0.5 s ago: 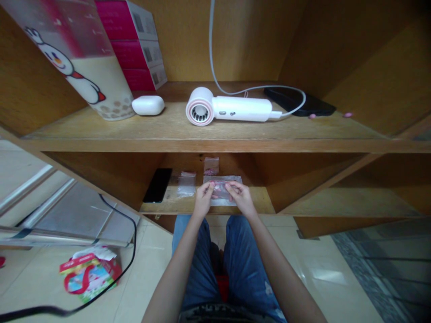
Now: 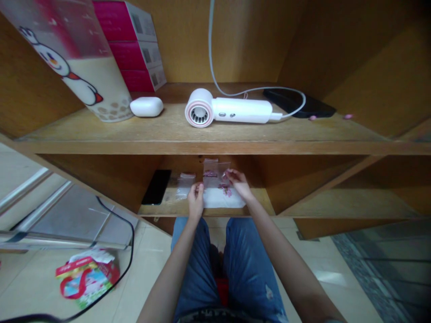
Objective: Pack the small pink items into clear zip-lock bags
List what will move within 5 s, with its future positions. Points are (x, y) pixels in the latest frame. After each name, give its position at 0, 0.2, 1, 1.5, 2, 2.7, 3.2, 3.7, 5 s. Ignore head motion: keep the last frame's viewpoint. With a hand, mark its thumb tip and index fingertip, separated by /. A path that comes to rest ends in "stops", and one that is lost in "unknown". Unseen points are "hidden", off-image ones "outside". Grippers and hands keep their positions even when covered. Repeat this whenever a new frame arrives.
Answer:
clear zip-lock bag: (217, 179) (213, 167) stops
clear zip-lock bag: (185, 185) (185, 185) (185, 185) (185, 185) (196, 182) (218, 188) stops
left hand: (203, 185)/(205, 185) (207, 187)/(209, 189) (206, 187)/(207, 189) (194, 179)/(178, 174) (202, 181)/(189, 174) (227, 195)/(217, 178) (221, 191)/(212, 177) (221, 191)/(212, 178) (226, 196)/(217, 178)
right hand: (226, 173)/(225, 176) (217, 160)/(218, 164) (240, 173)/(238, 172) (249, 178)/(248, 178) (250, 179)/(248, 178) (250, 179)/(249, 177) (236, 182)/(233, 181) (222, 188)/(221, 188) (220, 185)/(218, 186)

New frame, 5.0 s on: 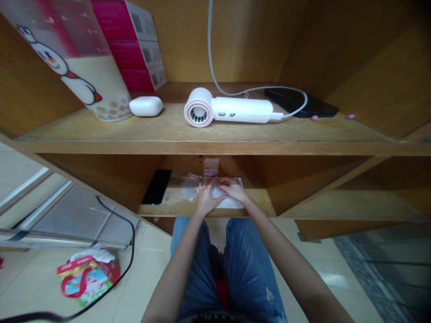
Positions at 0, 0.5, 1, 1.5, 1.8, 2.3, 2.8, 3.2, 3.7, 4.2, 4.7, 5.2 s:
right hand: (219, 185)/(218, 186) (218, 180)/(218, 182) (220, 188)/(221, 190) (225, 188)/(224, 187) (224, 188)/(223, 188) (223, 187)/(222, 187) (226, 184)/(226, 183) (227, 185)/(226, 184) (234, 186)/(231, 184) (233, 187)/(229, 184) stops

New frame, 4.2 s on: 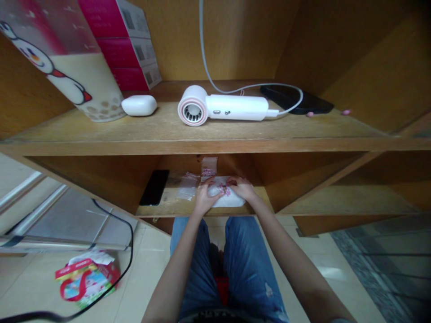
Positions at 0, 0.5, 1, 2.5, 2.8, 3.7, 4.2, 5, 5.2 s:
left hand: (223, 193)/(215, 178) (223, 192)/(215, 179) (223, 193)/(215, 178) (223, 193)/(215, 178) (223, 193)/(214, 178) (217, 188)/(213, 182) (212, 185)/(215, 188) (211, 182)/(212, 179) (213, 180)/(213, 177)
right hand: (231, 185)/(227, 183) (230, 185)/(226, 183) (228, 185)/(226, 185) (226, 187)/(224, 186) (223, 185)/(221, 185) (225, 179)/(222, 178) (223, 180)/(223, 174) (223, 177)/(223, 176) (225, 177)/(224, 177)

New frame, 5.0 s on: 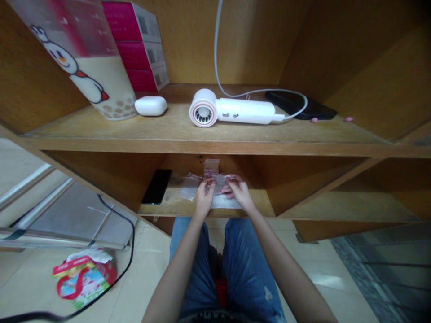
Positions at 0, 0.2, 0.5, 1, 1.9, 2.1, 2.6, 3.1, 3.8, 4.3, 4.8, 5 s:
clear zip-lock bag: (221, 184) (222, 184) (224, 185) (224, 187) (225, 193) (225, 193) (225, 194) (226, 195) (214, 166) stops
left hand: (214, 183)/(214, 180) (216, 181)/(216, 178) (217, 180)/(217, 178) (217, 179)/(216, 181) (226, 186)/(224, 186) (226, 187)/(224, 188) (227, 189)/(225, 189) (222, 189)/(224, 187) (202, 186)/(199, 181) (201, 187)/(200, 184) (201, 187)/(200, 185) (195, 185)/(185, 180)
right hand: (226, 179)/(226, 178) (228, 178)/(226, 179) (231, 178)/(228, 179) (230, 180)/(229, 182) (228, 189)/(226, 188) (228, 189)/(226, 188) (228, 190)/(227, 190) (231, 189)/(227, 188) (222, 170)/(223, 171) (219, 160)/(218, 161) (244, 180)/(242, 180) (248, 183)/(245, 182)

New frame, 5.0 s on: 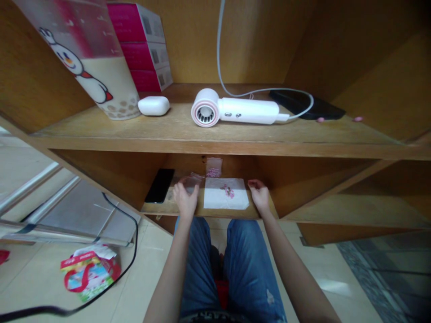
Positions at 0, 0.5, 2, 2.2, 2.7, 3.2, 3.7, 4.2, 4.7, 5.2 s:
clear zip-lock bag: (193, 181) (195, 183) (221, 191) (219, 191) stops
left hand: (198, 185)/(187, 180) (202, 187)/(187, 179) (228, 199)/(222, 184) (227, 197)/(220, 183) (224, 195)/(216, 180) stops
right hand: (250, 183)/(248, 183) (250, 183)/(248, 184) (245, 188)/(242, 185) (240, 188)/(236, 187) (228, 186)/(225, 184) stops

